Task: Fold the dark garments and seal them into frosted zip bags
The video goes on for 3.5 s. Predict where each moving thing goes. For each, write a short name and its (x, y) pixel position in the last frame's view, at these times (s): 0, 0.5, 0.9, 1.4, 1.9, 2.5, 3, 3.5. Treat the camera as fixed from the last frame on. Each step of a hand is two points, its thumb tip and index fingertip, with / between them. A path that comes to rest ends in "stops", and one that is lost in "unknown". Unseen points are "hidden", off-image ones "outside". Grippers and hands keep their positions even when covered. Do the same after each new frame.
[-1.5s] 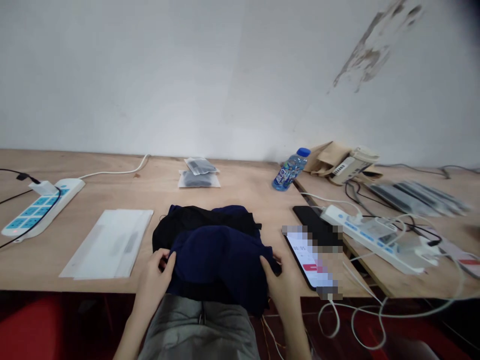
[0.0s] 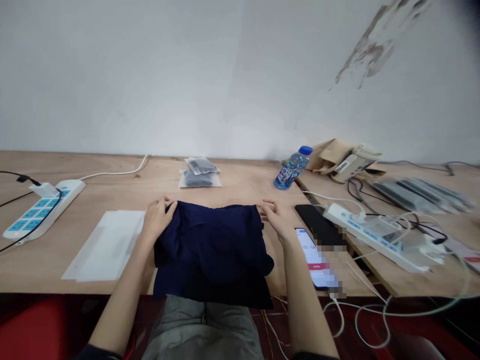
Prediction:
navy blue garment: (214, 243) (213, 242) (215, 242) (210, 255) stops
larger frosted zip bag with dark garment: (199, 180) (199, 180) (199, 180) (199, 180) (199, 180) (199, 180) (198, 179) (214, 199)
left hand: (176, 204)/(173, 204) (175, 263)/(158, 244) (185, 250)/(167, 225) (157, 259)/(154, 244) (207, 243)/(211, 226) (196, 250)/(186, 222) unknown
right hand: (264, 207)/(261, 203) (257, 258)/(259, 249) (263, 242)/(262, 241) (269, 273)/(274, 268) (235, 239)/(226, 228) (244, 224)/(241, 219) (217, 185)/(214, 182) (235, 196)/(230, 195)

